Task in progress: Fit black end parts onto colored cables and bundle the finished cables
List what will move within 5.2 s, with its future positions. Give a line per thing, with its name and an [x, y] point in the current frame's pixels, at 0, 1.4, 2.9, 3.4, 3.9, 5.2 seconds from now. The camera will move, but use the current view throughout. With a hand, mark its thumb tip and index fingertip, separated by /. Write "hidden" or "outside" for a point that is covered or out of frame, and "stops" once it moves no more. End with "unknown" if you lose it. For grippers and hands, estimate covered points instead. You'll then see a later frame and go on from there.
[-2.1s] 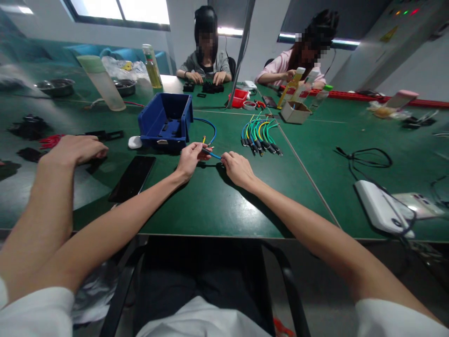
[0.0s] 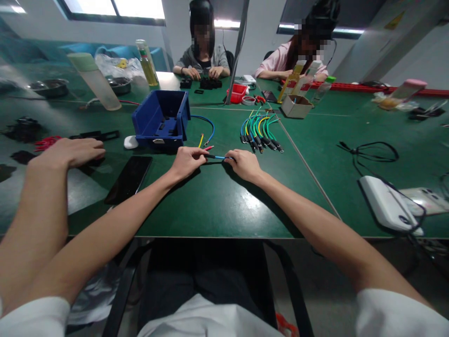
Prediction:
blue cable: [222, 158] [234, 147] [240, 135] [250, 125] [254, 122] [251, 130]
black end sleeve: [211, 156] [214, 153] [225, 152] [240, 145] [247, 140] [256, 145]
left hand: [205, 158]/[210, 155] [212, 154]/[213, 152] [210, 152]/[209, 144] [202, 156]/[203, 154] [198, 150]/[198, 148] [197, 154]/[197, 151]
right hand: [226, 159]/[226, 160] [226, 147]/[229, 144] [227, 145]/[238, 127] [242, 138]/[249, 124] [250, 134]/[254, 127] [262, 138]/[262, 136]

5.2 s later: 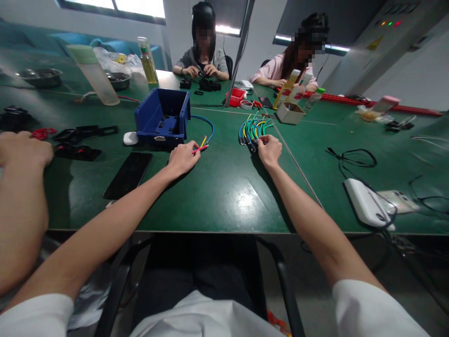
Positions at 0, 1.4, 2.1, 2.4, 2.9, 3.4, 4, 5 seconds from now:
red cable: [199, 150] [200, 144] [207, 143] [214, 144] [217, 149] [220, 144] [231, 145] [229, 147]
left hand: [198, 153]/[198, 150] [199, 147]/[200, 143] [203, 150]/[206, 142] [212, 152]/[212, 146] [214, 154]/[214, 152] [203, 152]/[209, 147] [196, 138]/[196, 139] unknown
right hand: [259, 141]/[260, 139] [245, 135]/[248, 140] [211, 152]/[217, 157] [210, 148]/[212, 151] [231, 141]/[223, 149] [234, 138]/[232, 141] [226, 140]/[227, 145] [222, 143]/[223, 146]

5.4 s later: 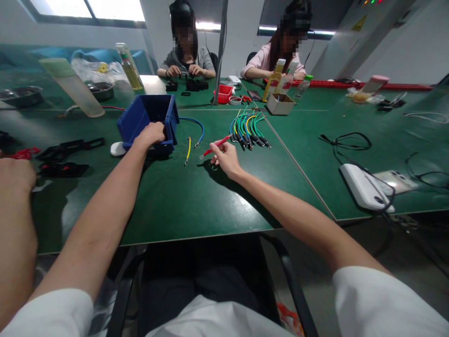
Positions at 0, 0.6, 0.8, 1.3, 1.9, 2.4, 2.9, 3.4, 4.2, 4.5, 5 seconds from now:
red cable: [216, 146] [222, 143] [221, 143] [221, 143] [221, 143] [221, 143] [221, 142] [221, 145] [225, 148] stops
black end sleeve: hidden hidden hidden hidden hidden [163, 131] [193, 153] [195, 154] [199, 154] stops
left hand: [162, 140]/[163, 137] [163, 125]/[165, 126] [164, 128]/[165, 128] [163, 130]/[167, 127] [159, 119]/[161, 118] [171, 125]/[171, 124] [203, 152]/[200, 152] [203, 154]/[205, 155] stops
right hand: [210, 142]/[213, 147] [208, 147]/[218, 145] [206, 152]/[216, 146] [205, 153]/[215, 146] [205, 153]/[214, 147] [205, 152]/[214, 147] [205, 148]/[215, 147] [204, 149]/[216, 149] stops

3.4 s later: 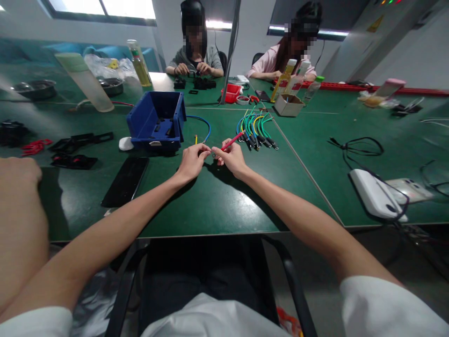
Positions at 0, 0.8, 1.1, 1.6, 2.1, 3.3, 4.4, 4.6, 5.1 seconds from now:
right hand: [212, 148]/[223, 148] [214, 149]/[218, 148] stops

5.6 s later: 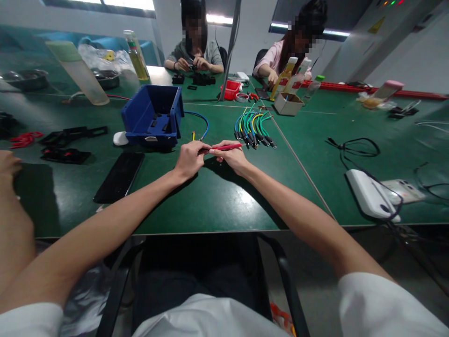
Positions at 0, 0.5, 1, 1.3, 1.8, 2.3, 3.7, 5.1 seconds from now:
left hand: [206, 151]/[213, 151] [209, 150]/[213, 150] [214, 151]/[217, 148] [215, 152]/[217, 149] [216, 153]/[215, 150] [212, 153]/[212, 148] [205, 148]/[207, 145] [204, 148]/[207, 144]
right hand: [209, 151]/[213, 150] [210, 147]/[215, 153] [214, 139]/[217, 149] [211, 146]/[216, 152] [210, 149]/[215, 153] [213, 145]/[220, 146] stops

